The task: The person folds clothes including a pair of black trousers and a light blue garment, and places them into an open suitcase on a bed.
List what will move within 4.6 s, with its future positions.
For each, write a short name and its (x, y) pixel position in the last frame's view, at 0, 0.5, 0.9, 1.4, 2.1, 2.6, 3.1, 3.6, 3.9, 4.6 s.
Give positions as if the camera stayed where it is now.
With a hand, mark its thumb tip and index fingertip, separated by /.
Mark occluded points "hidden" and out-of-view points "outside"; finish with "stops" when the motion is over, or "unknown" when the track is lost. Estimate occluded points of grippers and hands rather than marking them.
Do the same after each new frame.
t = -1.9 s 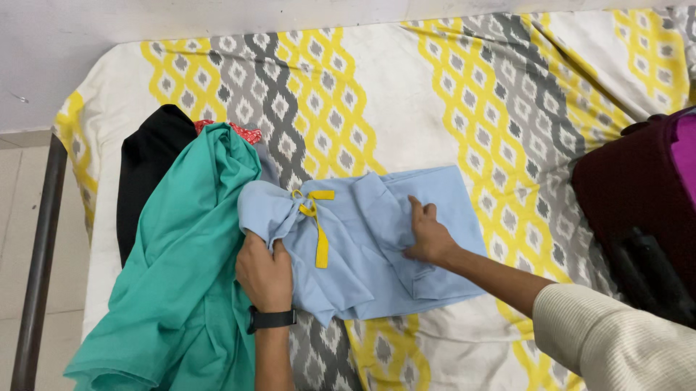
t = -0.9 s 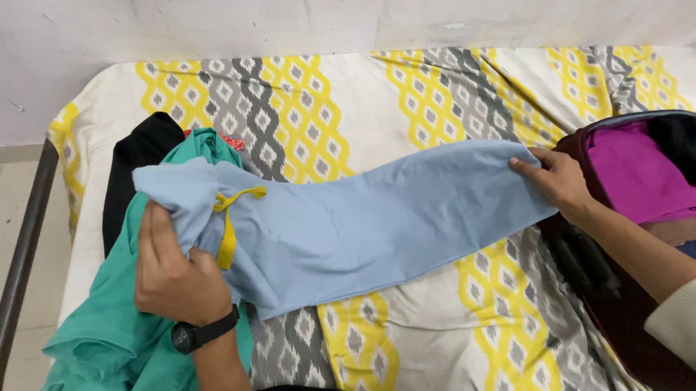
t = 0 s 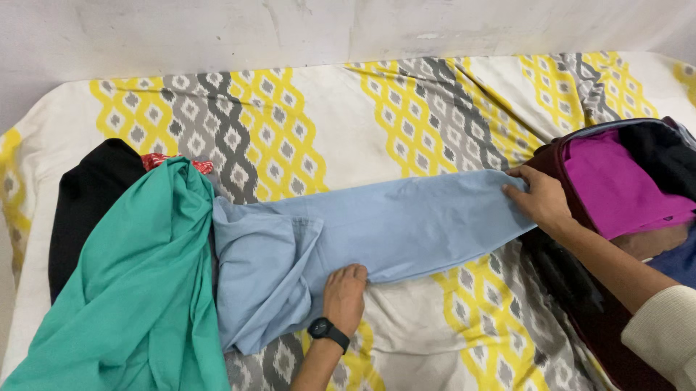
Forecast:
light blue trousers with yellow drawstring: (364, 237) (322, 230) (311, 246) (330, 240) (352, 254) (376, 252) (379, 272) (411, 282) (490, 273) (510, 224)
left hand: (360, 279)/(363, 267) (237, 242)/(232, 235) (225, 245)/(220, 238) (289, 249)/(289, 243) (294, 270)/(287, 239) (318, 249)/(321, 228) (283, 236)/(280, 218) (300, 246)/(293, 221) (324, 116)/(317, 117) (362, 108)/(343, 112)
right hand: (504, 189)/(511, 174) (447, 221)/(447, 201) (410, 298)/(418, 270) (456, 245)/(464, 235) (485, 267)/(477, 254) (372, 306)/(375, 271) (431, 233)/(422, 226) (523, 197)/(513, 192) outside/(668, 129) outside

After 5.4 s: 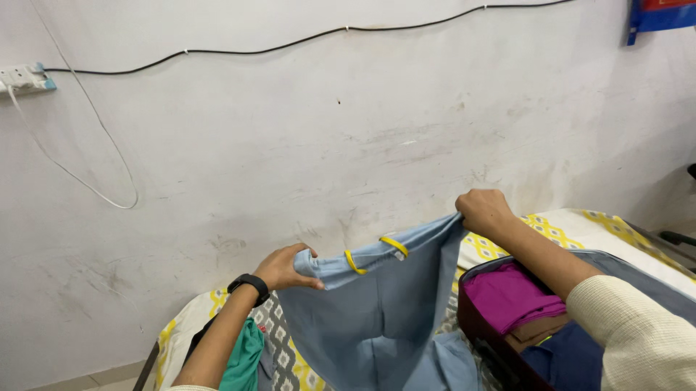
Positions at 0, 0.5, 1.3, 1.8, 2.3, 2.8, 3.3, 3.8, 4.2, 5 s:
light blue trousers with yellow drawstring: (378, 304) (380, 260) (343, 191) (383, 331) (368, 376) (364, 375) (377, 370) (385, 342) (415, 352) (395, 316)
left hand: (318, 286)/(312, 255) (285, 201)/(302, 215) (237, 109)/(244, 103) (313, 276)/(321, 266) (345, 370)/(347, 364) (426, 389)/(410, 354) outside/(405, 364) (421, 310)/(419, 305) (440, 354)/(419, 338) (353, 299)/(352, 280)
right hand: (469, 221)/(468, 214) (415, 172)/(398, 176) (445, 57)/(427, 54) (439, 272)/(428, 272) outside/(395, 376) outside/(404, 384) (444, 364)/(432, 359) outside/(408, 380) (441, 361)/(417, 360) (453, 351)/(419, 344)

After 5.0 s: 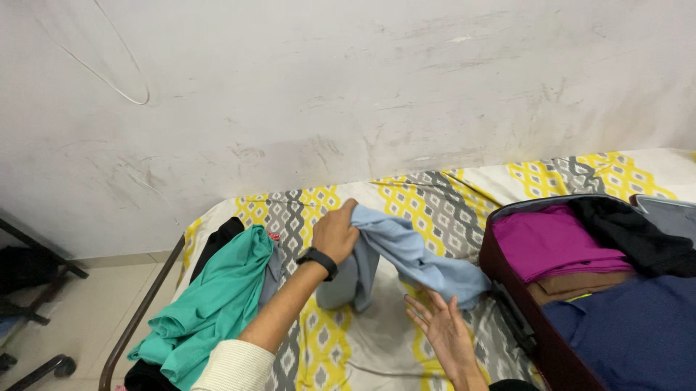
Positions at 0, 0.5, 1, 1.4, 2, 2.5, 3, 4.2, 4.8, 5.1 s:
light blue trousers with yellow drawstring: (397, 250) (393, 272) (377, 250) (358, 304) (358, 304) (244, 249) (109, 280) (189, 312) (207, 305) (209, 302)
left hand: (352, 227)/(354, 206) (380, 237)/(393, 210) (361, 198)/(358, 165) (362, 254)/(362, 223) (341, 321)/(331, 314) (345, 309)/(337, 300) (323, 288)/(336, 291) (296, 288)/(306, 286) (303, 290)/(310, 286) (312, 295)/(316, 290)
right hand: (457, 295)/(423, 283) (415, 309)/(415, 289) (424, 311)/(436, 282) (394, 333)/(432, 283) (393, 287)/(396, 273) (297, 220)/(314, 224) (169, 207)/(206, 202) (221, 307)/(222, 267) (233, 324)/(228, 288) (247, 316)/(234, 287)

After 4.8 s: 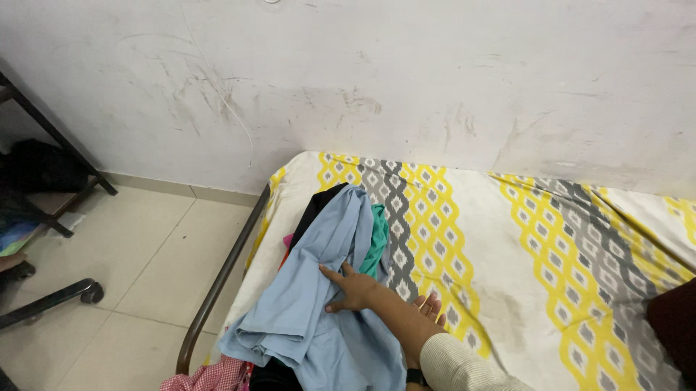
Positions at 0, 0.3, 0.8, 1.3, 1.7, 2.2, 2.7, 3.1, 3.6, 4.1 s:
left hand: (435, 300)/(436, 295) (444, 308)/(443, 301) (493, 348)/(490, 336) outside/(529, 376) outside/(520, 379) outside/(613, 388) outside outside outside outside
right hand: (327, 315)/(320, 265) (349, 310)/(335, 268) (429, 333)/(424, 315) (528, 352)/(519, 336) outside outside outside outside outside outside

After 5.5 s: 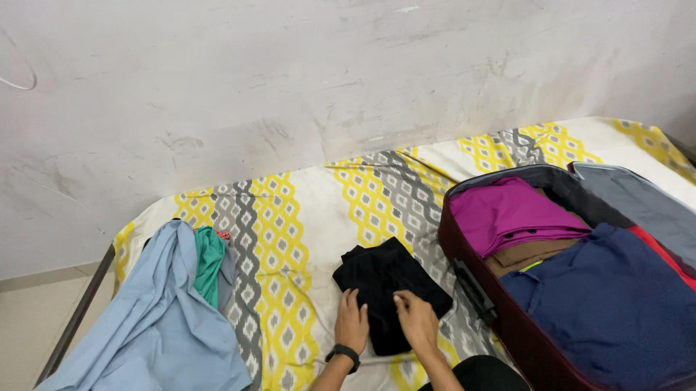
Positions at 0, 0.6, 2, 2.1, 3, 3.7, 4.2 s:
black trousers: (388, 288) (385, 289) (371, 301) (371, 300) (280, 324) (284, 327) (314, 318)
left hand: (364, 305)/(354, 291) (402, 341)/(390, 302) (317, 321)/(310, 326) (318, 321)/(314, 317) (195, 316)/(189, 298) (276, 317)/(276, 305) (298, 336)/(296, 320)
right hand: (393, 298)/(394, 297) (403, 297)/(422, 296) (366, 343)/(362, 320) (368, 344)/(364, 322) (296, 355)/(285, 339) (338, 324)/(329, 312) (426, 300)/(427, 285)

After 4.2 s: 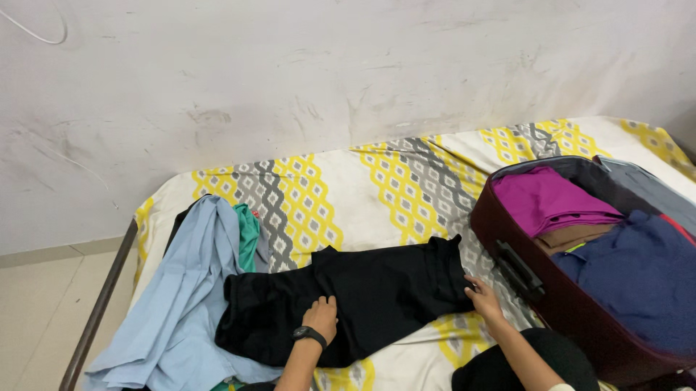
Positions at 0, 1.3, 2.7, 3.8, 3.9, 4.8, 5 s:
black trousers: (348, 302) (337, 290) (331, 305) (358, 297) (354, 297) (374, 302) (373, 302)
left hand: (334, 320)/(330, 304) (295, 295)/(302, 287) (377, 339)/(382, 320) (346, 315)/(349, 305) (337, 291)/(337, 284) (322, 299)/(327, 284) (343, 284)/(332, 273)
right hand: (463, 284)/(462, 270) (434, 307)/(441, 315) (386, 349)/(386, 302) (458, 297)/(453, 276) (454, 296)/(453, 277) (425, 290)/(427, 283) (439, 289)/(441, 286)

